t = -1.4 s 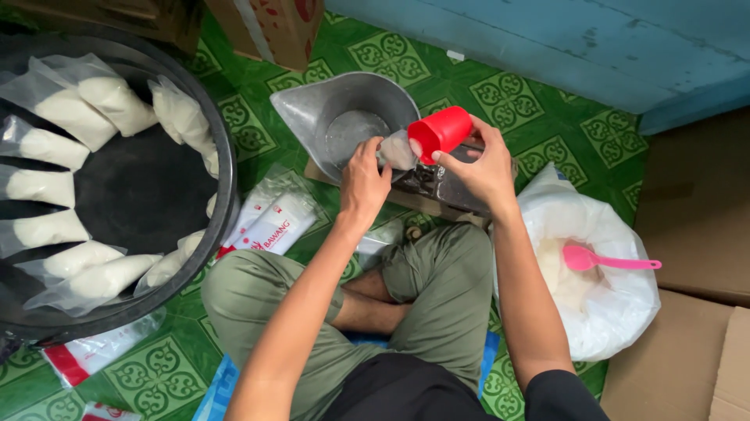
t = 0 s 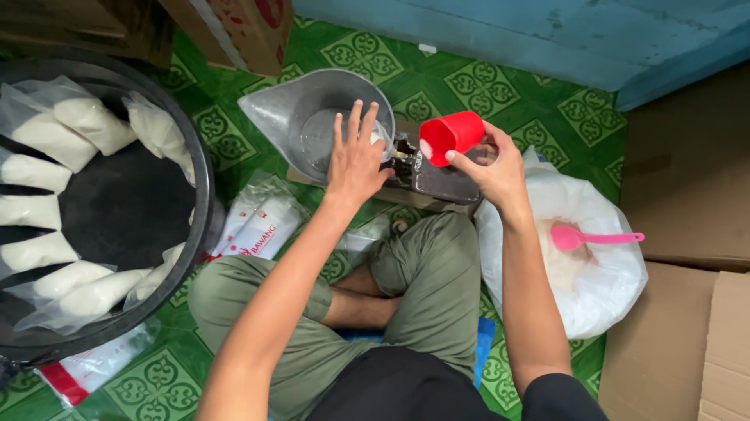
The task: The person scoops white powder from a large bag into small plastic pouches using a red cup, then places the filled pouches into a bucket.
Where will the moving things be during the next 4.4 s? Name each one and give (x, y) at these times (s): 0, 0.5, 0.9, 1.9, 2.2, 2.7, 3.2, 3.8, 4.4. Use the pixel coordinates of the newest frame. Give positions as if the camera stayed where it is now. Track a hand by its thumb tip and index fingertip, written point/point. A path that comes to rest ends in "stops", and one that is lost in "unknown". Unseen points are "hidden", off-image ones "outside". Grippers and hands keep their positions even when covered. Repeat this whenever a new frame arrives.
left hand: (389, 171)/(378, 150) (384, 161)/(380, 158) (382, 162)/(377, 157) (364, 187)/(364, 169) (366, 215)/(366, 175) (363, 218)/(360, 175) stops

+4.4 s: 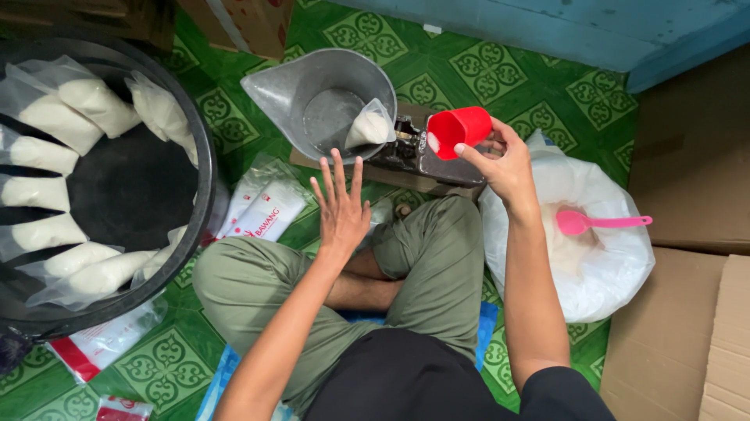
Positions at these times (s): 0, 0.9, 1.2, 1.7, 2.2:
red plastic cup: (458, 131) (511, 161) (571, 201) (568, 236) (571, 233)
left hand: (364, 203)/(359, 158) (367, 295)/(362, 268) (368, 302)/(362, 272) (358, 298)/(352, 272) (400, 240)/(401, 221)
right hand: (450, 148)/(481, 121) (502, 177)/(531, 153) (557, 212)/(589, 201) (544, 245)/(584, 234) (536, 253)/(568, 237)

